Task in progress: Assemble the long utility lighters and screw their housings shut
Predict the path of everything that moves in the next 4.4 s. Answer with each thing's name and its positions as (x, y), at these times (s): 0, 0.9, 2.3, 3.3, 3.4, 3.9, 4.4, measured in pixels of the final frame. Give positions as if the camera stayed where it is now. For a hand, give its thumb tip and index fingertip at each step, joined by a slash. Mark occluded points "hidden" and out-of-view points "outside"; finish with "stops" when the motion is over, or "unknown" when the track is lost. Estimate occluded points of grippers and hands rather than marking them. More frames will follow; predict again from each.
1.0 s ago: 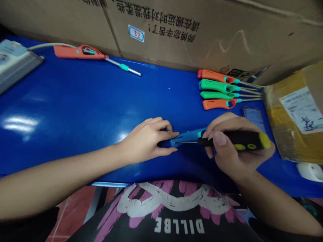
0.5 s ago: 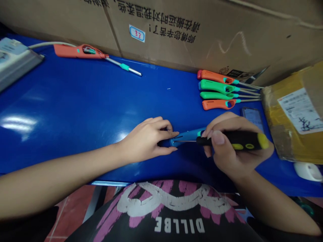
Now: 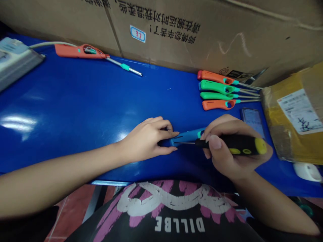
black and yellow screwdriver: (232, 144) (205, 131) (205, 137) (199, 144) (200, 134) (198, 141) (198, 138)
blue utility lighter: (192, 135) (176, 141) stops
right hand: (204, 138)/(208, 141) (188, 140)/(185, 105) (186, 147)/(188, 109) (189, 159)/(185, 129) (214, 148)/(184, 113) (199, 148)/(190, 128) (198, 148)/(189, 126)

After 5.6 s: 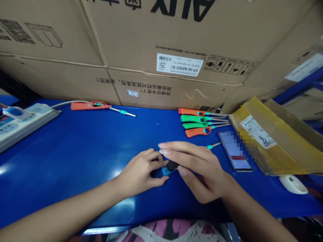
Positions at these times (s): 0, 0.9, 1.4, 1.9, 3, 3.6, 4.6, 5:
black and yellow screwdriver: (172, 165) (176, 166) (174, 164) (171, 168) (171, 164) (174, 168) (168, 124) (170, 125)
blue utility lighter: (168, 171) (166, 169) (167, 171) (166, 172) (166, 172) (167, 171) (173, 168) (162, 153)
left hand: (166, 176)/(168, 168) (166, 176)/(167, 168) (167, 175)/(167, 167) (167, 176)/(167, 166) (167, 175)/(167, 169) (165, 175)/(164, 168) (159, 177)/(169, 164) (148, 163)/(154, 156)
right hand: (179, 169)/(162, 157) (170, 175)/(166, 159) (176, 169)/(164, 152) (174, 173)/(159, 160) (174, 171)/(160, 161) (181, 173)/(170, 167) (169, 129)/(168, 129) (184, 147)/(183, 146)

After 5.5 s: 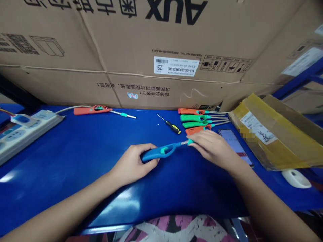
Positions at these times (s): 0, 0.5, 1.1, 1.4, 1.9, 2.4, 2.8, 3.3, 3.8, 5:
blue utility lighter: (165, 151) (167, 158) (167, 159) (167, 162) (166, 156) (165, 156) (171, 149) (196, 117) (195, 113) (200, 114)
orange lighter housing base half: (92, 111) (92, 111) (92, 111) (92, 111) (92, 111) (92, 111) (92, 111) (92, 111) (92, 111) (132, 145)
orange lighter housing cover half: (89, 110) (89, 110) (89, 110) (89, 110) (89, 110) (89, 110) (89, 110) (89, 110) (89, 110) (129, 142)
metal nozzle tube with green collar and wires: (124, 114) (124, 114) (124, 114) (124, 114) (124, 114) (124, 114) (124, 114) (124, 114) (124, 114) (162, 149)
left hand: (157, 160)/(160, 159) (160, 165)/(164, 165) (165, 166)/(169, 162) (164, 167)/(168, 165) (158, 161)/(161, 150) (157, 161)/(161, 150) (159, 156)/(160, 148) (190, 121)/(186, 117) (191, 115)/(187, 110) (136, 147)/(140, 140)
right hand: (190, 145)/(186, 139) (184, 154)/(177, 149) (183, 155)/(177, 151) (181, 158)/(177, 156) (179, 155)/(177, 151) (180, 155)/(177, 150) (186, 146)/(182, 143) (185, 143)/(187, 148) (191, 136)/(193, 139) (180, 154)/(179, 152)

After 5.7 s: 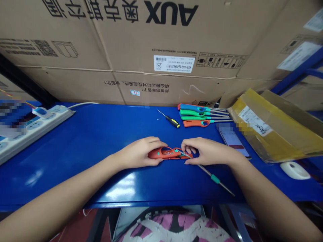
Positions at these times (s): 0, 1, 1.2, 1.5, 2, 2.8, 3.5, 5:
orange lighter housing base half: (171, 156) (167, 155) (168, 156) (167, 156) (166, 154) stops
orange lighter housing cover half: (165, 152) (160, 140) (161, 141) (162, 141) (158, 137) (155, 136) (156, 130) (156, 130)
metal nozzle tube with green collar and wires: (215, 178) (206, 159) (206, 152) (205, 147) (201, 145) (206, 144) (203, 137) (199, 137)
green lighter trigger: (177, 151) (172, 153) (172, 153) (172, 153) (172, 150) (178, 140) (178, 140) (170, 141)
clear lighter gas tank: hidden (157, 158) (157, 158) (157, 158) (157, 155) (156, 146) (156, 144) (157, 140)
left hand: (160, 159)/(169, 148) (161, 162)/(162, 157) (161, 162)/(163, 157) (162, 164)/(164, 156) (163, 160)/(158, 156) (147, 141)/(151, 137) (157, 144)/(154, 140) (164, 153)/(165, 141)
right hand: (187, 162)/(186, 155) (191, 156)/(191, 157) (190, 152)/(191, 152) (189, 145)/(189, 145) (177, 154)/(179, 156) (191, 143)/(195, 142) (191, 136)/(190, 135) (176, 145)/(178, 147)

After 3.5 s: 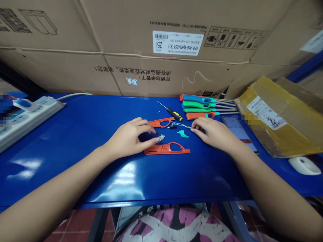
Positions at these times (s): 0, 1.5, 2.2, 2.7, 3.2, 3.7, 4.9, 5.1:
orange lighter housing base half: (167, 149) (167, 149) (167, 149) (167, 149) (172, 159) (169, 143) stops
metal nozzle tube with green collar and wires: (209, 132) (206, 132) (209, 133) (213, 151) (211, 144) (213, 144) (207, 148) (207, 148)
green lighter trigger: (182, 134) (172, 136) (162, 140) (165, 140) (168, 157) (162, 138) (188, 129) (195, 128)
clear lighter gas tank: (157, 140) (158, 136) (162, 134) stops
left hand: (158, 139)/(155, 135) (166, 150)/(167, 136) (162, 144)/(165, 139) (165, 146)/(170, 137) (168, 162)/(173, 156) (167, 143)/(168, 137) (168, 148)/(167, 144) (166, 151)/(166, 148)
right hand: (194, 130)/(193, 129) (179, 141)/(182, 143) (188, 130)/(188, 127) (193, 146)/(194, 146) (194, 145)/(195, 145) (195, 141)/(196, 142) (185, 134)/(187, 131) (191, 133)/(192, 130)

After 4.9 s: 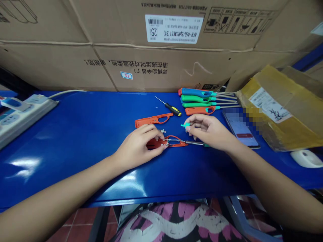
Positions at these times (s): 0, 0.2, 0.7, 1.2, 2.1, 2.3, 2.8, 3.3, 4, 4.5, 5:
metal nozzle tube with green collar and wires: (206, 145) (206, 145) (207, 143) (208, 141) (205, 145) (205, 144) (204, 142) (203, 141) (201, 142) stops
green lighter trigger: (186, 125) (194, 124) (198, 137) (199, 136) (201, 143) (200, 142) (199, 139) (186, 139) (184, 130) (181, 130) (178, 139)
left hand: (166, 145)/(165, 141) (164, 148)/(164, 145) (165, 146)/(164, 144) (166, 147)/(164, 141) (161, 139)/(166, 133) (162, 140)/(164, 137) (162, 139)/(163, 136) (165, 143)/(168, 141) (165, 143)/(169, 139) (165, 143)/(170, 140) (165, 144)/(171, 141)
right hand: (183, 130)/(185, 127) (190, 129)/(191, 126) (190, 146)/(192, 144) (192, 139)/(194, 144) (191, 146)/(192, 149) (191, 145)/(193, 147) (190, 144)/(190, 143) (173, 142)/(170, 140) (184, 135)/(173, 125) (177, 134)/(176, 132) (177, 141)/(173, 139)

